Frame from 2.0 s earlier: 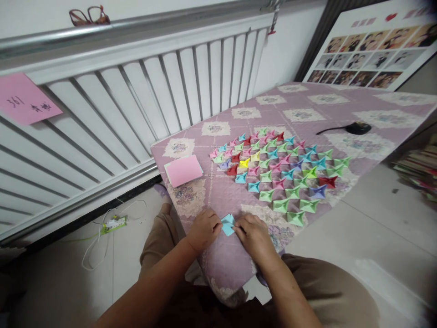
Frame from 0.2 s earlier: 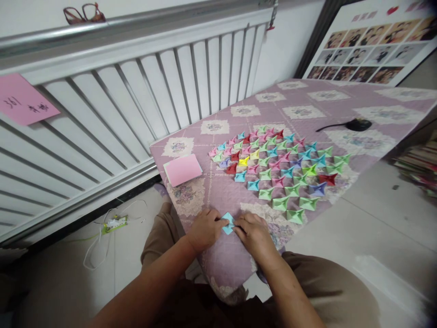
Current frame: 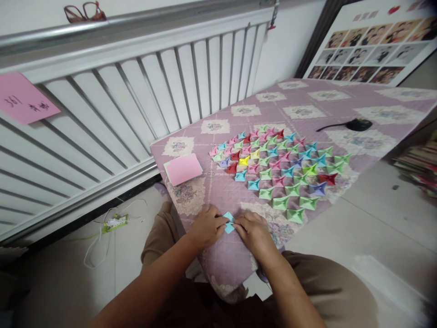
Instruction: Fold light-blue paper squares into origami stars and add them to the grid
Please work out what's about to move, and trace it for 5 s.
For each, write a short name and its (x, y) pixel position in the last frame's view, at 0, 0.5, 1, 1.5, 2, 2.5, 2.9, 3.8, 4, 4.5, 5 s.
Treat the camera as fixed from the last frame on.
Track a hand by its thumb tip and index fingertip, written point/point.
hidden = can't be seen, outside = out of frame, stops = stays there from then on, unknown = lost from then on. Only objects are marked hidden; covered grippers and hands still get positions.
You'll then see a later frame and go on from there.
left hand: (224, 226)/(229, 221) (224, 219)/(225, 221) (222, 218)/(218, 220) (223, 218)/(218, 219) (222, 218)/(217, 218) (224, 219)/(223, 217) (225, 226)/(230, 223) (215, 226)/(222, 222) (214, 225)/(221, 221) (221, 228)/(218, 222) (222, 227)/(222, 224)
right hand: (234, 223)/(234, 224) (234, 220)/(236, 223) (233, 218)/(236, 222) (232, 217)/(238, 222) (232, 218)/(238, 223) (233, 218)/(238, 223) (237, 218)/(237, 220) (238, 231)/(234, 223) (238, 232)/(235, 224) (235, 233)/(237, 226) (232, 236)/(238, 227)

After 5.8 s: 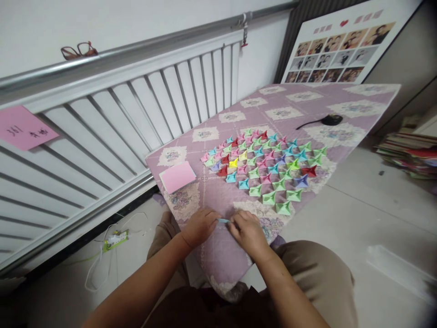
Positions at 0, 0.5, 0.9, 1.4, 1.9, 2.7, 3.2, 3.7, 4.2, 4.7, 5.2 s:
light-blue folded origami paper: (223, 220) (223, 227) (222, 225) (222, 225) (221, 228) (221, 229) (222, 228) (219, 227) (218, 229) (218, 227) (221, 230)
left hand: (217, 221)/(220, 219) (217, 225)/(220, 224) (216, 223)/(219, 222) (215, 222)/(218, 223) (216, 223)/(216, 226) (215, 229)/(218, 225) (215, 234)/(220, 227) (216, 234)/(219, 229) (213, 232)/(217, 224) (212, 231)/(215, 223) (214, 234)/(220, 223)
right hand: (231, 222)/(232, 225) (230, 225)/(234, 230) (229, 223)/(231, 225) (227, 222)/(228, 222) (228, 222)/(228, 225) (228, 228)/(228, 230) (230, 226)/(225, 226) (225, 234)/(217, 227) stops

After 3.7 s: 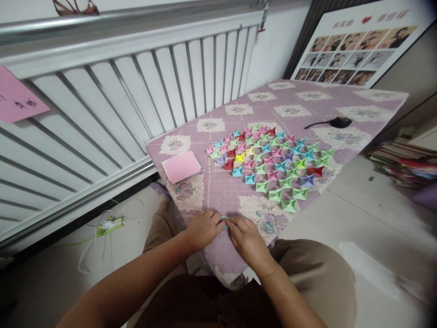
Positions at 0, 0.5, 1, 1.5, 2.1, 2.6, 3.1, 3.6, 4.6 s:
left hand: (222, 227)/(224, 222) (219, 225)/(223, 218) (218, 224)/(221, 216) (221, 227)/(227, 217) (223, 237)/(230, 223) stops
right hand: (232, 228)/(224, 220) (230, 228)/(224, 217) (227, 227)/(225, 216) (228, 228)/(225, 219) (237, 229)/(230, 221) (232, 214)/(236, 211) (239, 214)/(244, 203) (240, 215)/(244, 204) (236, 217)/(244, 203)

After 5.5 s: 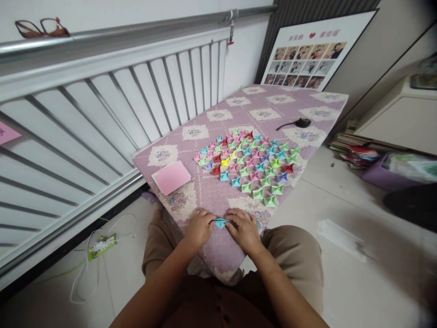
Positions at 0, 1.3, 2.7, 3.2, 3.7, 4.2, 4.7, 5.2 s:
light-blue folded origami paper: (220, 222) (219, 222) (215, 223) (215, 225) (217, 229) (217, 232) (216, 232) (219, 228)
left hand: (213, 222)/(218, 220) (212, 225)/(218, 220) (214, 214)/(217, 218) (216, 225)/(218, 221) (215, 230)/(221, 226) (213, 229)/(218, 230) (212, 230)/(217, 233) (215, 233)/(220, 229)
right hand: (227, 222)/(225, 219) (227, 222)/(227, 223) (220, 227)/(219, 228) (219, 227)/(218, 229) (223, 226)/(221, 228) (222, 227)/(220, 229) (220, 235)/(213, 231) (223, 235)/(221, 237)

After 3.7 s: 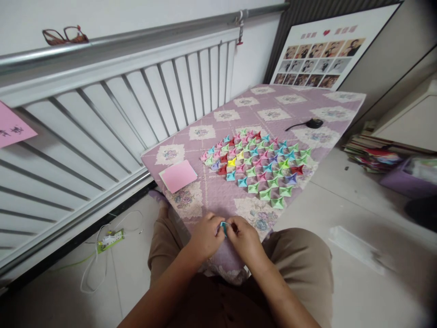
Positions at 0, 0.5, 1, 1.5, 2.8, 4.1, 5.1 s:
left hand: (221, 228)/(227, 225) (218, 228)/(223, 229) (217, 228)/(222, 232) (221, 231)/(226, 227) (224, 230)/(224, 236) (225, 231)/(223, 233) (217, 223)/(218, 232)
right hand: (229, 225)/(227, 227) (228, 226)/(226, 227) (226, 233)/(219, 230) (229, 233)/(227, 236) (227, 220)/(229, 227) (225, 219)/(229, 229) (224, 219)/(227, 230)

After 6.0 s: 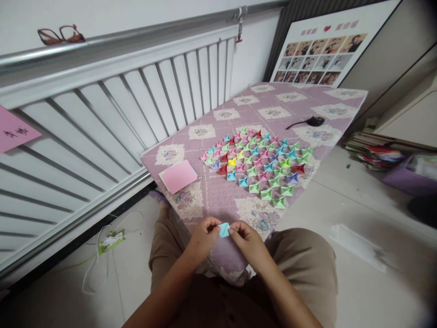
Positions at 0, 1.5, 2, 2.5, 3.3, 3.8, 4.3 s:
left hand: (219, 228)/(221, 226) (217, 227)/(218, 223) (220, 232)/(223, 224) (220, 238)/(224, 233) (219, 237)/(224, 235) (223, 237)/(224, 236) (219, 235)/(222, 237)
right hand: (229, 228)/(230, 231) (229, 229)/(229, 230) (235, 233)/(228, 232) (230, 237)/(225, 237) stops

